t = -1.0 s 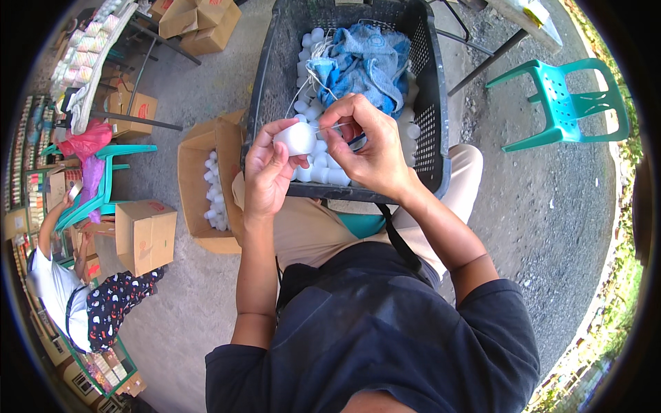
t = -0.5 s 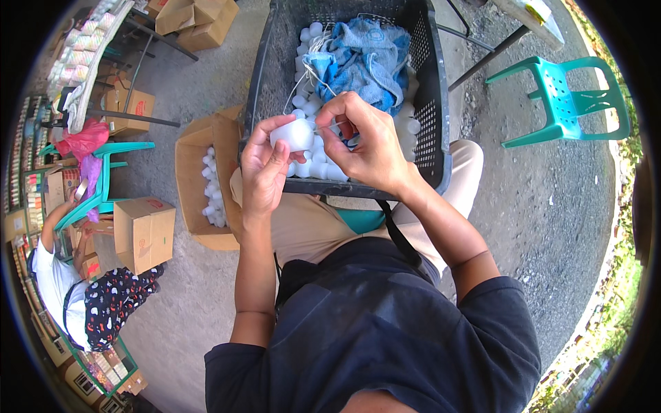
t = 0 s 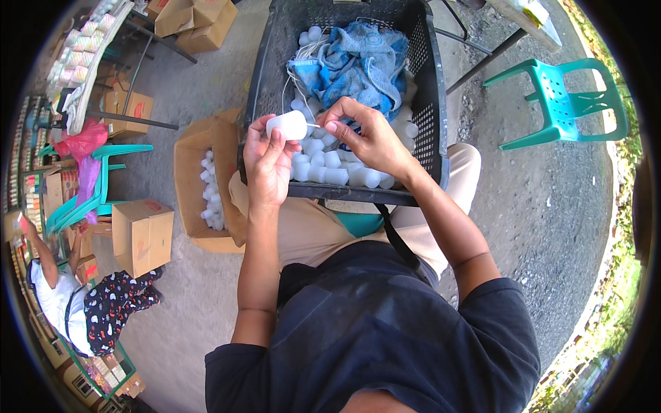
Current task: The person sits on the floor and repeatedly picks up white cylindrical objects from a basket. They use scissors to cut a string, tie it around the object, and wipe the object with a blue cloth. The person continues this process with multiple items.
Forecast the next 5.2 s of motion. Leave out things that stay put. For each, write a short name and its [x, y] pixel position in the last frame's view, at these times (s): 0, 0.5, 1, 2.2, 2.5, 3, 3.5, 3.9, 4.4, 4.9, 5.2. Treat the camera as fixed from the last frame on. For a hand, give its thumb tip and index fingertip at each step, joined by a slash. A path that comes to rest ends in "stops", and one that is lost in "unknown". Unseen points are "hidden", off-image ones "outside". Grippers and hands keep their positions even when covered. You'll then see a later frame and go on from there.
white cylindrical candle: [287, 126] [290, 126] [293, 125] [291, 126] [299, 127] [312, 133] [298, 125] [304, 125] [301, 126] [323, 140] [328, 145]
white string: [293, 81] [306, 72] [299, 75] [301, 79] [300, 80] [296, 83] [288, 83] [291, 81] [290, 80] [285, 82] [284, 84]
left hand: [275, 130]/[274, 115] [277, 126]/[278, 112] [285, 128]/[283, 109] [287, 129]/[279, 112] [299, 132]/[286, 112] [330, 143]/[301, 118] [296, 128]/[285, 110] [297, 127]/[293, 109] [303, 131]/[289, 110] [344, 153]/[318, 127] [348, 158]/[323, 129]
right hand: [326, 127]/[327, 123] [328, 127]/[335, 122] [321, 136]/[330, 121] [323, 131]/[326, 129] [330, 130]/[332, 130] [340, 123]/[338, 128] [338, 129]/[326, 117] [334, 132]/[333, 116] [333, 129]/[336, 127] [345, 135]/[338, 132] [347, 135]/[347, 124]

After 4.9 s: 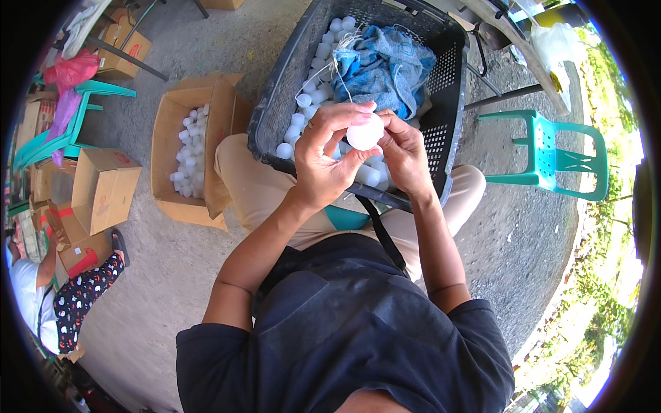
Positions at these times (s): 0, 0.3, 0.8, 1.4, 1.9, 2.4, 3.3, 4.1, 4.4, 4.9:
white cylindrical candle: [365, 131] [370, 138] [344, 116] outside outside [388, 119] [359, 116] stops
white string: [337, 60] [337, 62] [337, 67] [379, 34] [422, 54] [373, 56] [340, 57] stops
blue cloth: [385, 68] [385, 68] [385, 68] [398, 76] [402, 64] stops
left hand: [379, 150]/[368, 117] [382, 156]/[374, 121] [342, 112]/[347, 94] unknown
right hand: [372, 131]/[365, 126] [378, 132]/[379, 122] [366, 129]/[369, 119] [371, 54]/[375, 49] [430, 34]/[423, 21] [411, 104]/[411, 98] [378, 102]/[382, 97] [369, 104]/[376, 97] [368, 105]/[369, 103] [373, 104]/[374, 98]

